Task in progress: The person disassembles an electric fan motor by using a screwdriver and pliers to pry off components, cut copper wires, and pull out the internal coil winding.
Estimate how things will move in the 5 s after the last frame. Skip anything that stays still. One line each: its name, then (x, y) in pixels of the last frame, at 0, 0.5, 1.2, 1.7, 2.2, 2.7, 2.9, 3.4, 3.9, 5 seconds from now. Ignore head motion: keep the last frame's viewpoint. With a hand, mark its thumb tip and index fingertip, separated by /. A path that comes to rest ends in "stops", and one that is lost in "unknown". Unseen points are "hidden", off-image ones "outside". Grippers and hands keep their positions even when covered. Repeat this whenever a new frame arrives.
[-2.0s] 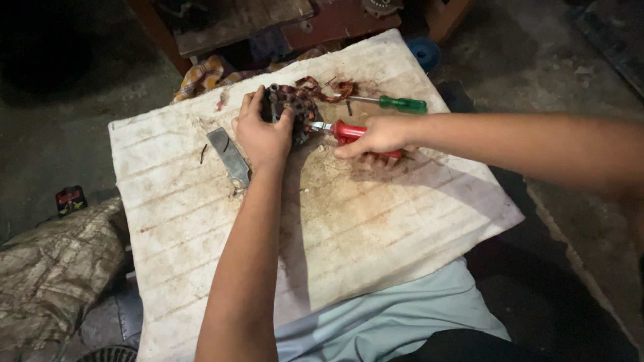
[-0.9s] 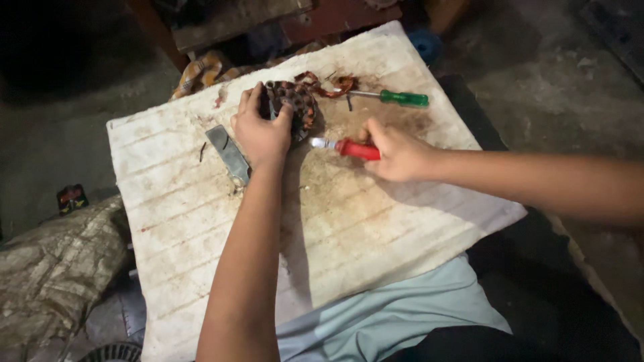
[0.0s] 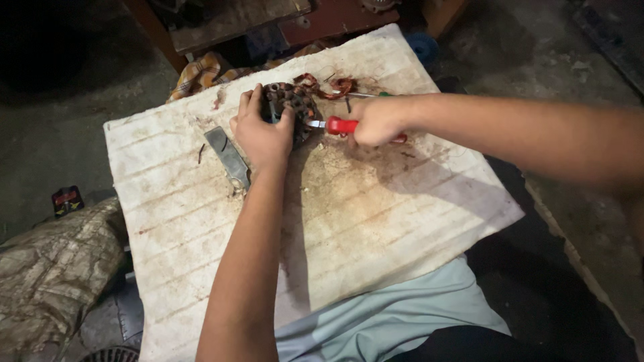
red-handled cutting pliers: (347, 127) (350, 129) (351, 130) (351, 126) (345, 126) (351, 127) (349, 128) (351, 127) (360, 135) (350, 124)
right hand: (369, 141)/(356, 145) (341, 152)/(374, 155) (358, 154)/(370, 134) (373, 136)/(356, 142) (364, 140)/(367, 141) (344, 155)/(375, 152) (342, 159)/(376, 154) (359, 151)/(368, 128) (374, 153)/(362, 141) (370, 144)/(355, 145)

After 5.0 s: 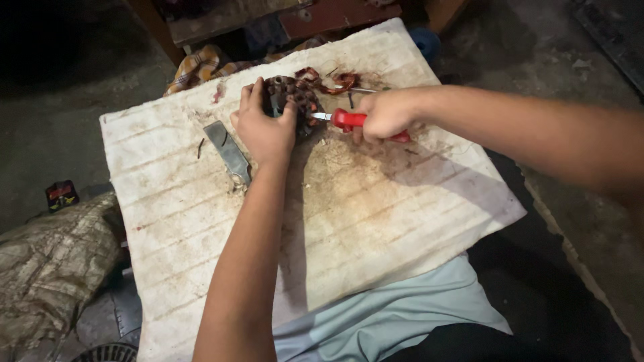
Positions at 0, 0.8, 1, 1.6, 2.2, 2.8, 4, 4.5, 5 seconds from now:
red-handled cutting pliers: (352, 121) (353, 124) (351, 124) (354, 120) (359, 125) (348, 125) (356, 120) (362, 124) (356, 137)
right hand: (373, 141)/(357, 142) (350, 137)/(357, 123) (342, 150)/(374, 146) (373, 137)/(369, 119) (378, 148)/(354, 143) (370, 142)/(352, 127) (366, 137)/(368, 126) (365, 148)/(369, 145) (343, 147)/(332, 117)

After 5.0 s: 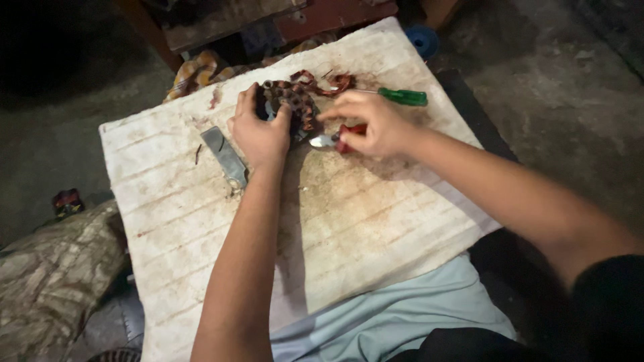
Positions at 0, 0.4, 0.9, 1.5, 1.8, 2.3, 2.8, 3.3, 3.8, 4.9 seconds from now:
left hand: (285, 108)/(254, 85) (286, 107)/(253, 83) (286, 109)/(252, 86) (285, 108)/(251, 85) (286, 110)/(251, 85) (288, 107)/(255, 82) (278, 101)/(247, 90) (262, 90)/(262, 81) (265, 93)/(259, 79) (269, 104)/(262, 81)
right hand: (338, 148)/(326, 119) (312, 126)/(305, 116) (303, 109)/(310, 105) (312, 137)/(302, 121) (313, 134)/(312, 125) (304, 131)/(311, 137) (323, 125)/(325, 117) (318, 114)/(312, 101) (318, 113)/(312, 111) (316, 122)/(313, 116)

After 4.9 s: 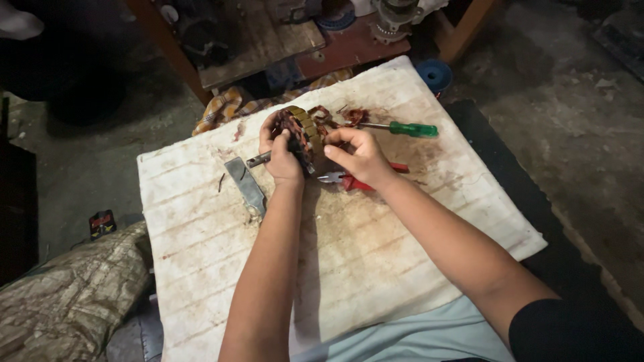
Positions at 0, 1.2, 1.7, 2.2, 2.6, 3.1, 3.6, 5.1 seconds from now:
round fan motor stator with shaft: (301, 141) (313, 139) (312, 141) stops
left hand: (285, 133)/(279, 114) (298, 132)/(291, 111) (296, 131)/(292, 112) (299, 134)/(294, 114) (301, 137)/(299, 113) (301, 138)/(303, 112) (294, 136)/(297, 111) (296, 137)/(297, 111)
right hand: (327, 151)/(325, 146) (339, 149)/(343, 139) (338, 157)/(343, 149) (339, 153)/(343, 146) (341, 154)/(348, 154) (339, 165)/(346, 156) (328, 160)/(332, 156) (343, 166)/(344, 147)

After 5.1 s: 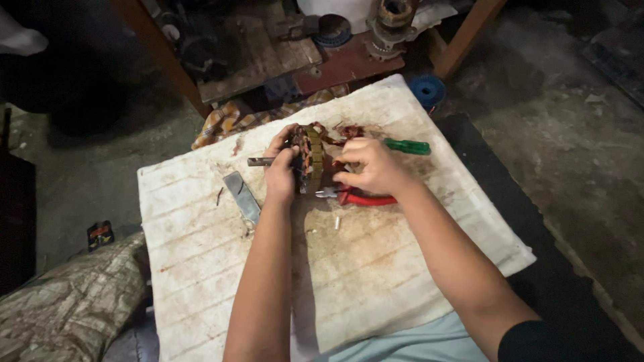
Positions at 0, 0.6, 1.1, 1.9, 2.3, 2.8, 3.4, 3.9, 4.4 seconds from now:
round fan motor stator with shaft: (310, 159) (299, 156) (308, 160) (297, 159) (295, 158) (296, 158) (296, 159) (299, 163) (290, 156)
left hand: (292, 151)/(293, 126) (283, 146)/(285, 125) (290, 149)/(294, 126) (282, 148)/(284, 127) (278, 149)/(282, 128) (279, 150)/(282, 127) (279, 150)/(281, 126) (282, 154)/(286, 129) (276, 149)/(277, 127)
right hand: (337, 180)/(338, 161) (314, 187)/(316, 172) (317, 164)/(327, 178) (327, 167)/(320, 156) (326, 178)/(313, 164) (314, 166)/(315, 155) (323, 155)/(319, 172) (326, 155)/(330, 169) (311, 172)/(308, 157)

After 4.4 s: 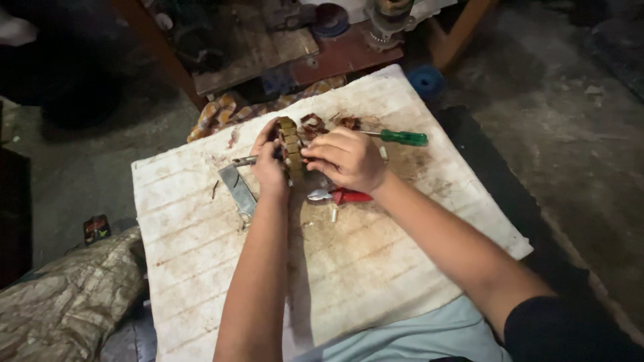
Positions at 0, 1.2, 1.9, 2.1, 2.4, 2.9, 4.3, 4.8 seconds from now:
round fan motor stator with shaft: (290, 150) (293, 152) (276, 148) (280, 146) (282, 146) (289, 149) stops
red-handled cutting pliers: (345, 194) (345, 194) (345, 194) (345, 194) (345, 194) (345, 194) (347, 191) (354, 127)
piece of copper coil winding: hidden hidden (296, 138) (300, 134) (303, 133) hidden (345, 101) (345, 101)
left hand: (276, 143)/(277, 121) (276, 145)/(279, 120) (260, 139)/(261, 121) (262, 137)/(263, 120) (268, 141)/(266, 121) (273, 143)/(273, 119) stops
right hand: (310, 165)/(308, 150) (312, 151)/(324, 153) (305, 141)/(299, 137) (311, 132)/(300, 129) (316, 123)/(308, 134) (294, 127)/(307, 129) (354, 217)/(328, 184) (361, 145)/(342, 123)

